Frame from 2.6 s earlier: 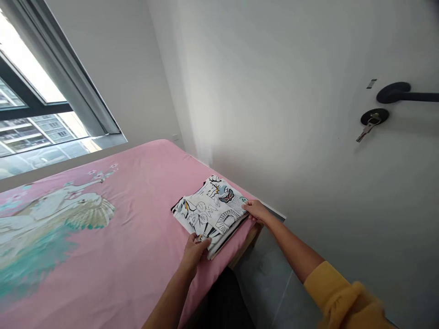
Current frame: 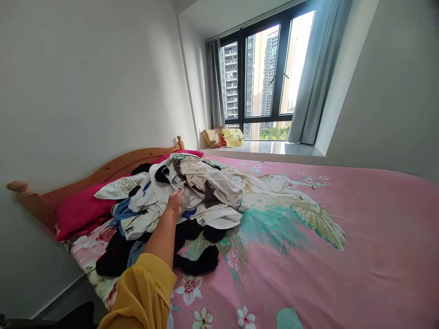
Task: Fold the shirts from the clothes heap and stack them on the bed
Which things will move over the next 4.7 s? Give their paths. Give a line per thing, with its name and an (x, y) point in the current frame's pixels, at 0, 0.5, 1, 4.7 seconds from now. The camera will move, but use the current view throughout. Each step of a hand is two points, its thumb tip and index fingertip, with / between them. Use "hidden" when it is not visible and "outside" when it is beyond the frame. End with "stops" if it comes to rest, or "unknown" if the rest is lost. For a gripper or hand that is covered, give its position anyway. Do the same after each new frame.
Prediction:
cream shirt with grey sleeves: (204, 186) (219, 204) (242, 231) outside
long light grey garment: (223, 190) (250, 247) outside outside

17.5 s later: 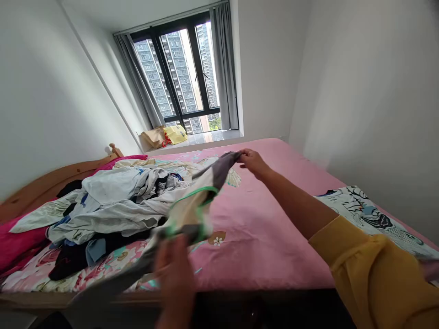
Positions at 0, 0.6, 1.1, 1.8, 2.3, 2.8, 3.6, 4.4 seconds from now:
cream shirt with grey sleeves: (194, 201) (231, 226) (227, 231) (239, 243) (238, 241) (238, 241) (233, 247) (248, 254)
right hand: (237, 158)/(236, 156) (293, 256)/(296, 242) (329, 244)/(326, 241) (297, 263)/(292, 262) (231, 298)/(226, 296) (222, 307)/(217, 300) (219, 301)/(218, 303) (296, 288)/(301, 274)

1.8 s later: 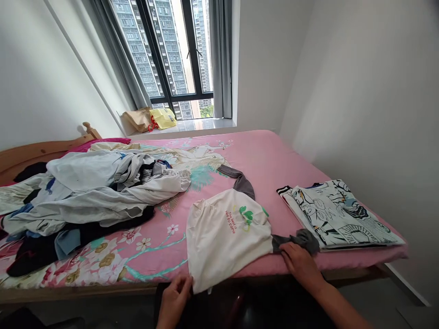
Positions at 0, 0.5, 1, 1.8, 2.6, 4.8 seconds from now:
cream shirt with grey sleeves: (228, 233) (228, 232) (228, 232) (223, 238) (238, 244) (246, 112)
left hand: (193, 279)/(191, 286) (192, 218)/(195, 212) (200, 204)/(197, 205) (174, 228)/(171, 228) (199, 264)/(194, 268) (146, 85)/(148, 77)
right hand: (283, 251)/(279, 250) (219, 288)/(214, 286) (209, 297)/(204, 290) (206, 290)/(205, 292) (283, 276)/(287, 262) (398, 25)/(374, 22)

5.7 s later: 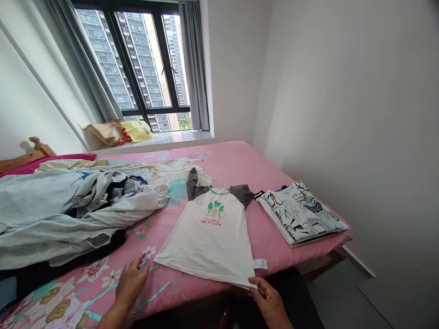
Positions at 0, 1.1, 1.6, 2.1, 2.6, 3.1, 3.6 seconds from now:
cream shirt with grey sleeves: (213, 233) hidden hidden (220, 222) (220, 225) (218, 226) (218, 230)

